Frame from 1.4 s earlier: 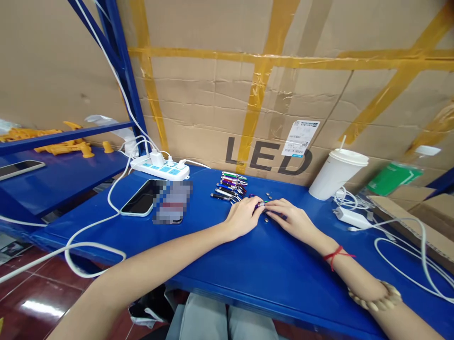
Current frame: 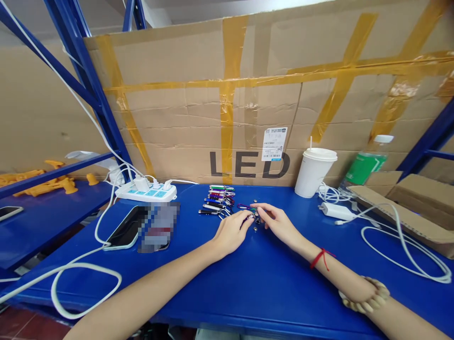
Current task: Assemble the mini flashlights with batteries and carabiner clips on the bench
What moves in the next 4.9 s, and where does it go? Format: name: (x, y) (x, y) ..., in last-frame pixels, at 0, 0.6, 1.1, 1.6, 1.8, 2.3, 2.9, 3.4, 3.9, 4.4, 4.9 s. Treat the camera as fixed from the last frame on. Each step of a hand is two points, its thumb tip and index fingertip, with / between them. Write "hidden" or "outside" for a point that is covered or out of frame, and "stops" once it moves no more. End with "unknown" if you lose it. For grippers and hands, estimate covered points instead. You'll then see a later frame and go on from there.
purple mini flashlight body: (248, 218) (247, 220) (250, 219) (251, 220) (253, 220) (255, 225) (252, 221) (252, 221) (252, 219) (252, 217) (252, 223)
left hand: (252, 218)/(256, 219) (252, 219)/(255, 220) (252, 220)/(255, 224) (252, 222)/(256, 225) (252, 222)/(256, 227) (255, 227)/(259, 226) (253, 223)/(258, 218) (252, 223)/(257, 221) (252, 221)/(258, 217) (251, 219)/(258, 216) (253, 226)/(255, 226)
right hand: (257, 208)/(249, 207) (253, 213)/(250, 207) (255, 223)/(258, 221) (254, 220)/(258, 222) (257, 220)/(259, 222) (260, 231)/(269, 231) (256, 224)/(260, 224) (256, 225)/(261, 224) (254, 220)/(260, 223) (258, 219)/(256, 217) (260, 224)/(260, 228)

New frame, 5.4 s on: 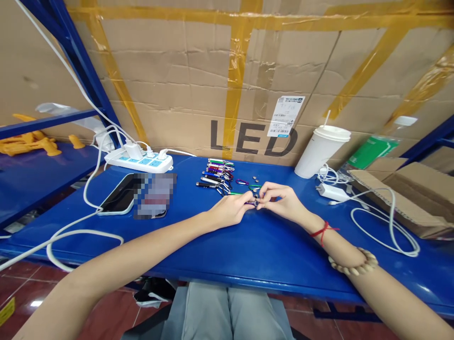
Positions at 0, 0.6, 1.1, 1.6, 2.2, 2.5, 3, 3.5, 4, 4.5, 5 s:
purple mini flashlight body: (252, 202) (251, 196) (245, 196) (243, 192) (243, 196) (245, 193) (246, 193) (247, 197) (247, 193) (248, 191) (246, 188)
left hand: (252, 206)/(251, 207) (251, 199)/(249, 204) (252, 197)/(251, 193) (251, 193)/(250, 191) (253, 196)/(249, 190) (254, 194)/(252, 192) (253, 192)/(253, 195) (253, 196)/(252, 195) (250, 194)/(250, 194) (248, 192)/(252, 194) (248, 190)/(251, 186)
right hand: (256, 205)/(261, 210) (254, 198)/(263, 204) (254, 190)/(256, 194) (266, 188)/(259, 182) (255, 196)/(250, 190) (254, 198)/(254, 195) (255, 192)/(255, 191) (251, 198)/(253, 199) (252, 192)/(249, 192) (250, 194)/(249, 196) (258, 186)/(256, 186)

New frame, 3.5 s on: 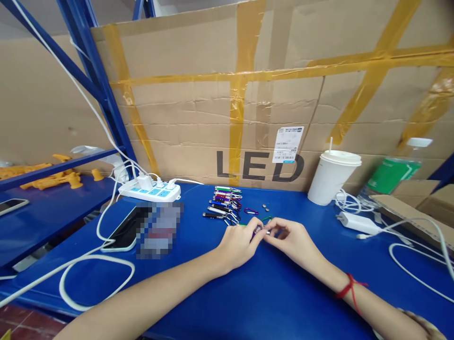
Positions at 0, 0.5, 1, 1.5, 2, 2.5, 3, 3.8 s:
purple mini flashlight body: (257, 230) (257, 226) (257, 224) (255, 220) (260, 223) (262, 226) (263, 234) (258, 231)
left hand: (264, 230)/(263, 228) (260, 228)/(260, 227) (258, 225)/(262, 227) (257, 223)/(260, 218) (260, 225)/(263, 225) (261, 228)/(267, 225) (262, 236)/(265, 239) (265, 234)/(263, 234)
right hand: (262, 233)/(264, 234) (263, 225)/(260, 225) (260, 228)/(260, 230) (268, 219)/(266, 218) (268, 223)/(265, 220) (268, 228)/(267, 228) (268, 237)/(270, 242) (263, 228)/(272, 236)

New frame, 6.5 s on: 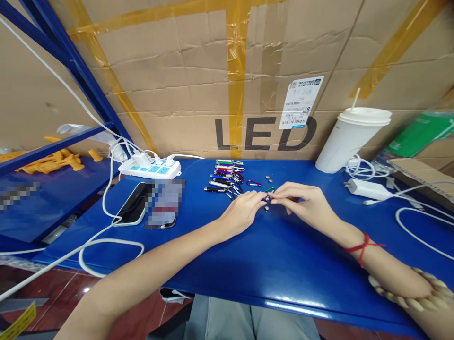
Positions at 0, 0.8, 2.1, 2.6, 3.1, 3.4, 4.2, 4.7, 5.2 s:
purple mini flashlight body: (265, 199) (265, 208) (260, 204) (259, 205) (258, 203) (252, 197) (259, 204) stops
left hand: (264, 201)/(269, 201) (267, 212)/(272, 210) (267, 207)/(266, 204) (266, 208)/(266, 204) (264, 204)/(265, 202) (259, 196)/(261, 196) (265, 205)/(267, 205) (266, 208)/(267, 205) (267, 209)/(268, 206)
right hand: (274, 200)/(271, 203) (267, 212)/(279, 216) (270, 198)/(270, 198) (268, 202)/(269, 204) (272, 200)/(266, 196) (282, 194)/(269, 190) (281, 195)/(271, 193) (281, 193)/(274, 192) (280, 191)/(274, 189)

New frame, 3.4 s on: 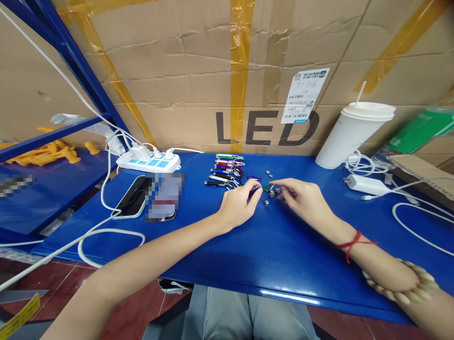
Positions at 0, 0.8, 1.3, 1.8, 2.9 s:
purple mini flashlight body: (253, 191) (260, 198) (262, 199) stops
left hand: (260, 190)/(262, 190) (266, 198)/(268, 199) (267, 202)/(268, 199) stops
right hand: (283, 188)/(269, 184) (282, 189)/(272, 188) (281, 187)/(274, 187) (281, 186)/(275, 183) (282, 201)/(278, 182)

